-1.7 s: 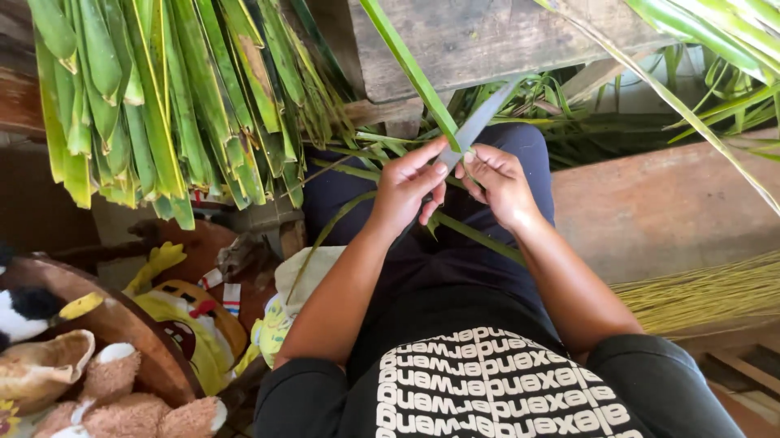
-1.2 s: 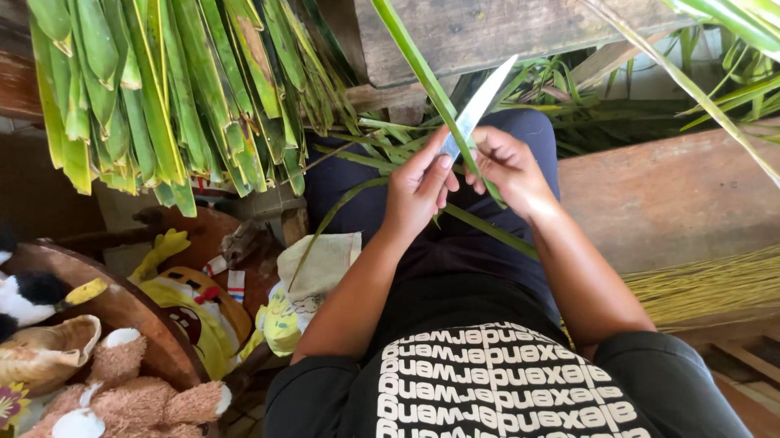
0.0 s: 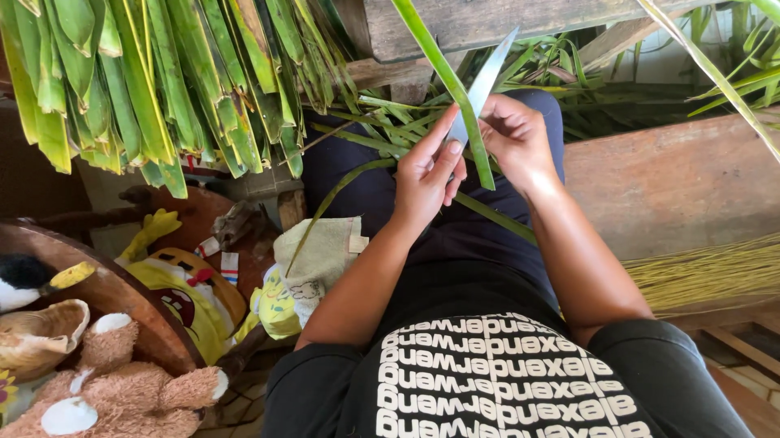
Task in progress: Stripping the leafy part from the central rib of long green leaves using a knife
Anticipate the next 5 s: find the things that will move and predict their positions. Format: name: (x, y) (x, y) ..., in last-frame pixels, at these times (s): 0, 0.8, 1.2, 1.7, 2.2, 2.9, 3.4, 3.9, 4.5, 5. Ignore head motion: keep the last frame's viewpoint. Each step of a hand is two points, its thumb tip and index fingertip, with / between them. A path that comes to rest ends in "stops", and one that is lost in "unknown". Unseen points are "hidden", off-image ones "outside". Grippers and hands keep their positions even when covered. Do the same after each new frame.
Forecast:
knife with black handle: (470, 107) (468, 99) (467, 95) (473, 88) (453, 78) (440, 75) (471, 94) (453, 83) (436, 77) (452, 88)
long green palm leaf: (446, 73) (450, 67) (451, 62) (452, 52) (435, 50) (421, 46) (436, 46) (431, 49) (418, 52) (423, 50)
left hand: (455, 147)/(450, 107) (459, 128)/(452, 88) (459, 123)/(450, 83) (464, 117)/(454, 78) (448, 106)/(437, 68) (437, 100)/(420, 63) (462, 123)/(453, 85) (449, 108)/(439, 71) (436, 96)/(421, 54) (447, 111)/(438, 71)
right hand: (470, 120)/(464, 114) (482, 121)/(478, 117) (476, 116)/(474, 112) (480, 111)/(476, 104) (496, 135)/(488, 128) (498, 132)/(491, 131) (485, 108)/(481, 107) (496, 118)/(489, 117) (497, 134)/(489, 138) (473, 108)/(463, 104)

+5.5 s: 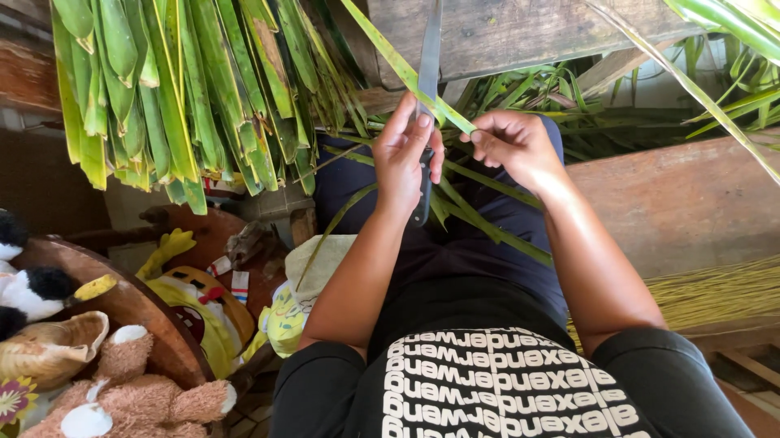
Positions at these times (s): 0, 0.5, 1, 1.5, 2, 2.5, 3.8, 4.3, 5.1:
knife with black handle: (427, 100) (434, 94) (438, 95) (450, 103) (455, 113) (456, 112) (449, 121) (455, 121) (470, 144)
long green palm leaf: (405, 73) (402, 59) (396, 42) (403, 49) (386, 62) (390, 66) (442, 104) (427, 105) (411, 78)
left hand: (426, 119)/(412, 82) (430, 122)/(416, 81) (434, 122)/(425, 82) (440, 132)/(435, 87) (438, 139)/(445, 100) (431, 141)/(440, 107) (439, 144)/(440, 98) (444, 143)/(449, 108) (459, 162)/(458, 109)
right hand: (477, 137)/(470, 137) (453, 112)/(448, 108) (447, 111)/(439, 100) (455, 106)/(453, 101) (461, 100)/(455, 97) (467, 114)/(463, 115) (452, 131)/(445, 101) (469, 137)/(467, 142) (477, 129)/(468, 125)

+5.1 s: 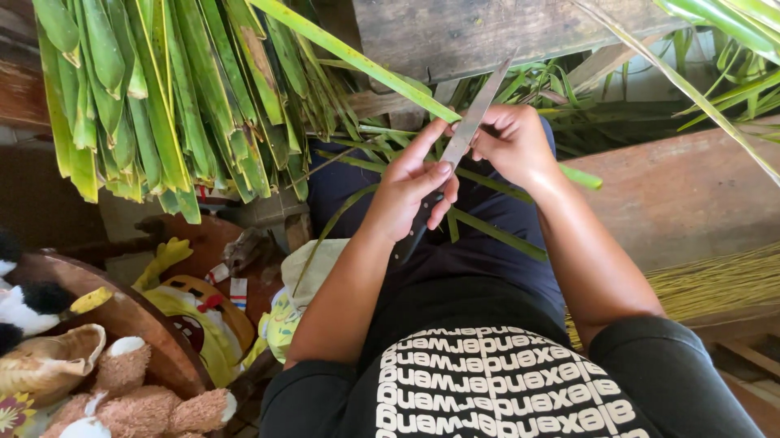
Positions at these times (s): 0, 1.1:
long green palm leaf: (396, 83) (438, 114)

